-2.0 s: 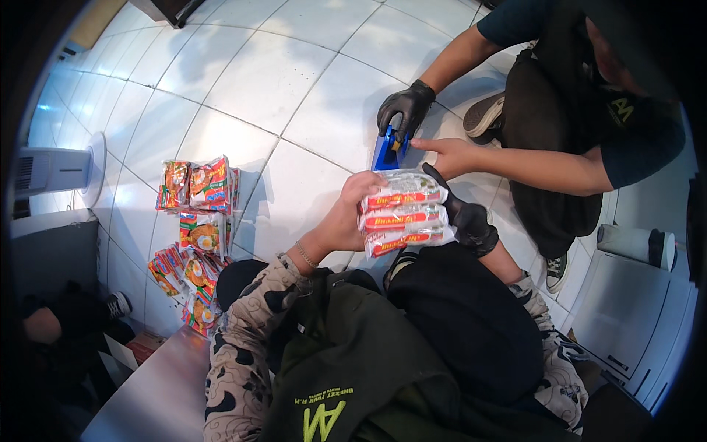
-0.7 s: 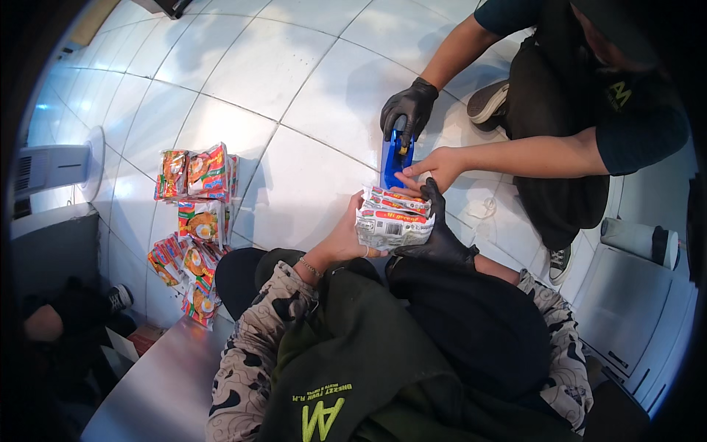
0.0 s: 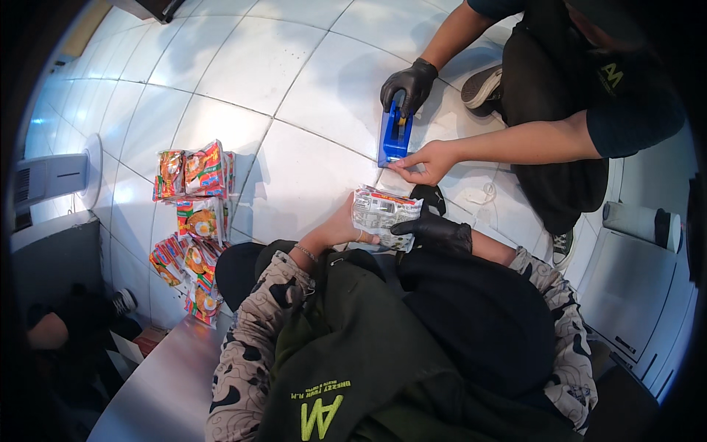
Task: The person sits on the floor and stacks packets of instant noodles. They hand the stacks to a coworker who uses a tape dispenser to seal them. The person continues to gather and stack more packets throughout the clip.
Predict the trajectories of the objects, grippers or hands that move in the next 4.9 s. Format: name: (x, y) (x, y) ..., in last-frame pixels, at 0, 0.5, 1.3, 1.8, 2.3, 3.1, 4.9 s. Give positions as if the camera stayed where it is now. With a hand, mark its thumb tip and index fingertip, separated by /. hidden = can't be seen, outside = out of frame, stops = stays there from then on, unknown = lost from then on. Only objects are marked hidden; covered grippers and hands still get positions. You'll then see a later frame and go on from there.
stack of instant noodle packets: (386, 217) (382, 209) (304, 237) (111, 252) (143, 263) (92, 338) hidden
stack of instant noodle packets: (208, 170) (208, 170) (208, 170) (208, 170) (208, 170) (227, 175) (402, 136)
left hand: (378, 241)/(374, 194) (380, 233)/(377, 188) (360, 252)/(322, 167) (112, 254)/(119, 244) (145, 270)/(148, 279) (231, 190)/(237, 195) (390, 144)/(358, 133)
right hand: (393, 231)/(382, 212) (391, 228)/(385, 204) (388, 233)/(380, 166) (389, 206)/(377, 145) (362, 179)/(362, 167) (229, 180)/(239, 160) (419, 161)/(421, 156)

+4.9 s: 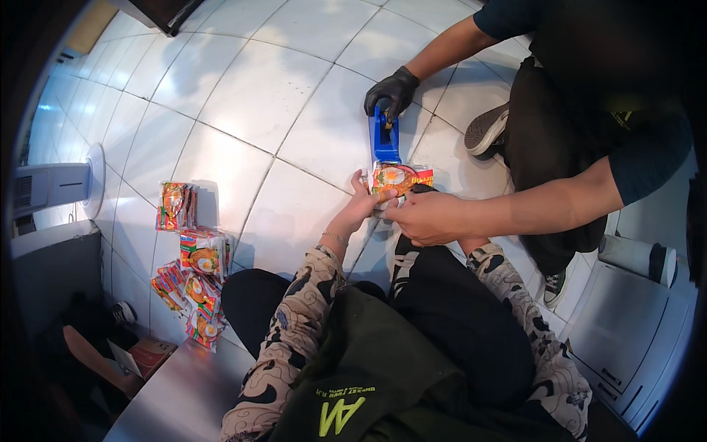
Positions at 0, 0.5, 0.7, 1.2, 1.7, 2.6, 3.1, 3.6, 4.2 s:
stack of instant noodle packets: (401, 182) (388, 191) (392, 195) (380, 216) (386, 231) (392, 226) (389, 227) (386, 227) (397, 248)
left hand: (389, 190)/(358, 174) (390, 204)/(374, 176) (387, 214)/(369, 174) (372, 241)/(368, 191) (372, 211)/(381, 207) (392, 240)/(367, 202) (386, 258)/(371, 208) (377, 257)/(369, 210) (374, 282)/(370, 231)
right hand: (417, 212)/(418, 207) (411, 205)/(398, 193) (407, 217)/(400, 171) (393, 234)/(399, 193) (405, 238)/(401, 217) (401, 237)/(404, 207) (389, 258)/(397, 210) (385, 250)/(395, 209) (394, 278)/(394, 226)

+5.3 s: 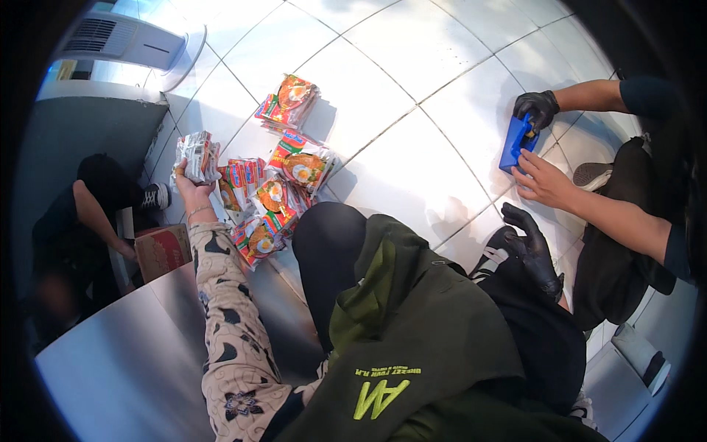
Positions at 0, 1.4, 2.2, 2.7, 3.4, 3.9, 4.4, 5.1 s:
stack of instant noodle packets: (198, 157) (199, 186) stops
stack of instant noodle packets: (240, 182) (246, 173) (266, 169) (232, 160) (467, 213) (472, 218) (498, 226) (500, 212)
left hand: (184, 158)/(193, 151) (247, 175)/(246, 161) (264, 184)/(278, 159) (227, 175)/(234, 154) (421, 211)/(441, 189) (459, 218)/(456, 207) (477, 226)/(464, 192) (488, 209)/(474, 187)
right hand: (507, 238)/(507, 211) (502, 239)/(498, 220) (498, 234)/(494, 217) (499, 236)/(492, 215) (466, 222)/(456, 180) (469, 231)/(481, 193) (516, 231)/(514, 222) (506, 260)/(500, 244)

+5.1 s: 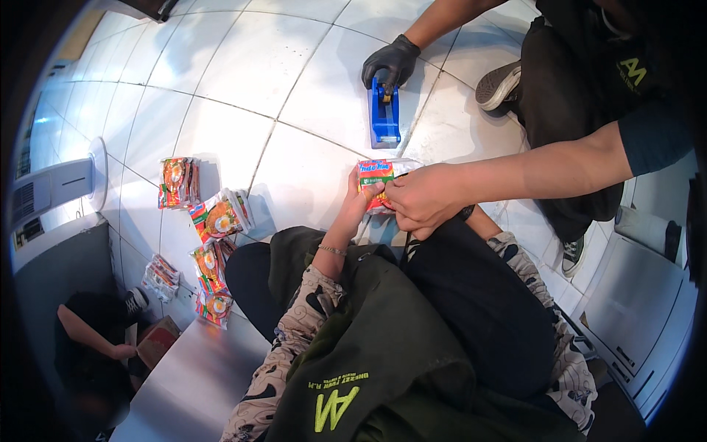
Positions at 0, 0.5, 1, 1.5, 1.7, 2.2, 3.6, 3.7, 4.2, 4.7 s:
stack of instant noodle packets: (384, 183) (392, 179) (394, 199) (412, 225) (415, 226) (420, 152) (400, 167) (402, 171) (376, 234) (381, 252)
left hand: (380, 183)/(365, 165) (385, 184)/(374, 164) (389, 237)/(367, 163) (376, 223)/(373, 223) (382, 225)/(380, 249) (386, 153)/(350, 105) (373, 178)/(378, 179) (372, 169)/(369, 156) (343, 214)/(351, 185) (387, 283)/(381, 217)
right hand: (424, 225)/(409, 212) (411, 182)/(398, 160) (407, 230)/(409, 155) (431, 228)/(433, 213) (441, 239)/(440, 221) (428, 159)/(432, 105) (423, 167)/(413, 143) (420, 178)/(418, 141) (416, 237)/(415, 151) (420, 275)/(415, 197)

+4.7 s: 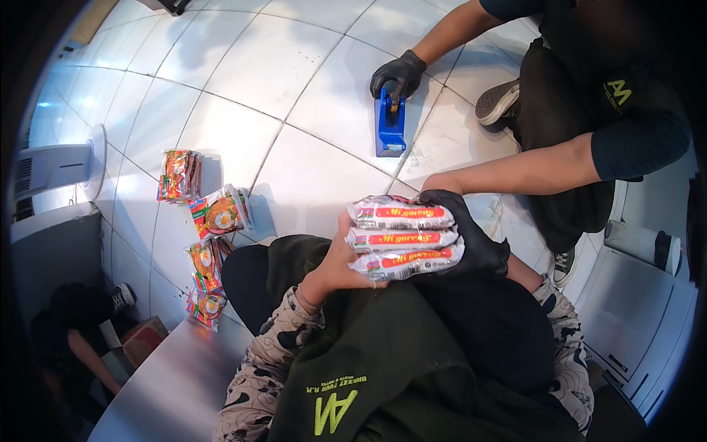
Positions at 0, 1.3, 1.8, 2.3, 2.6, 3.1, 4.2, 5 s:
stack of instant noodle packets: (403, 238) (153, 248) (130, 259) (130, 259) (130, 259) hidden hidden hidden
stack of instant noodle packets: (221, 212) (221, 212) (221, 212) (287, 186) (355, 195) (392, 199) (399, 187) (418, 208)
left hand: (392, 282)/(389, 217) (152, 247)/(167, 242) (193, 225)/(182, 223) (292, 187)/(267, 178) (352, 196)/(327, 184) (379, 198)/(361, 198) (394, 204)/(372, 169) (401, 226)/(394, 186)
right hand: (425, 274)/(424, 197) (375, 231)/(363, 180) (323, 250)/(294, 215) (348, 208)/(348, 196) (365, 200)/(358, 193) (416, 176)/(399, 184) (417, 205)/(410, 211) (453, 181)/(428, 179)

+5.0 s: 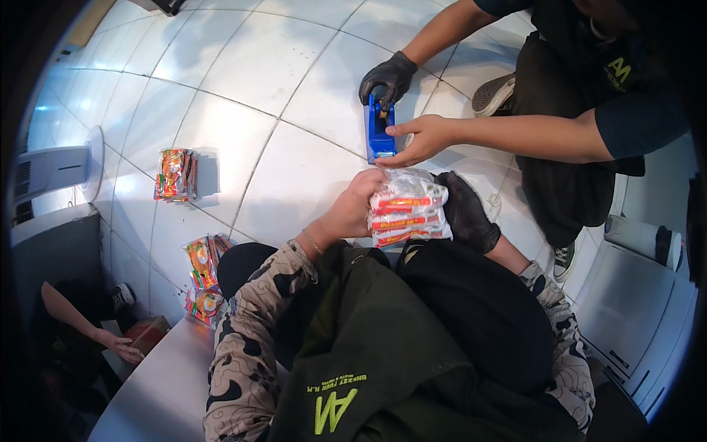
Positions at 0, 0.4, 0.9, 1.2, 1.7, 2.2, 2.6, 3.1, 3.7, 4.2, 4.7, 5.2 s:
stack of instant noodle packets: (408, 207) (407, 213) (398, 205) (392, 208) (390, 211) (388, 216) (391, 218) (397, 222) (241, 216) (161, 246) stops
stack of instant noodle packets: (204, 260) (204, 260) (204, 260) (204, 260) (204, 260) (204, 260) (204, 260) (204, 260) (204, 260) (204, 260) (204, 260) (236, 200)
left hand: (392, 223)/(384, 184) (380, 222)/(385, 212) (342, 230)/(350, 187) (385, 232)/(377, 182) (383, 237)/(378, 185) (378, 240)/(378, 196) (384, 238)/(383, 196) (381, 235)/(380, 203) (228, 272)/(229, 218) (149, 253)/(159, 243) (199, 251)/(197, 270) (244, 191)/(228, 180)
right hand: (443, 179)/(418, 175) (432, 204)/(411, 193) (425, 204)/(405, 180) (413, 226)/(414, 169) (395, 233)/(403, 183) (392, 241)/(400, 191) (391, 239)/(394, 195) (411, 233)/(417, 205) (368, 250)/(366, 143) (379, 215)/(370, 170) (260, 224)/(266, 207) (239, 200)/(254, 201)

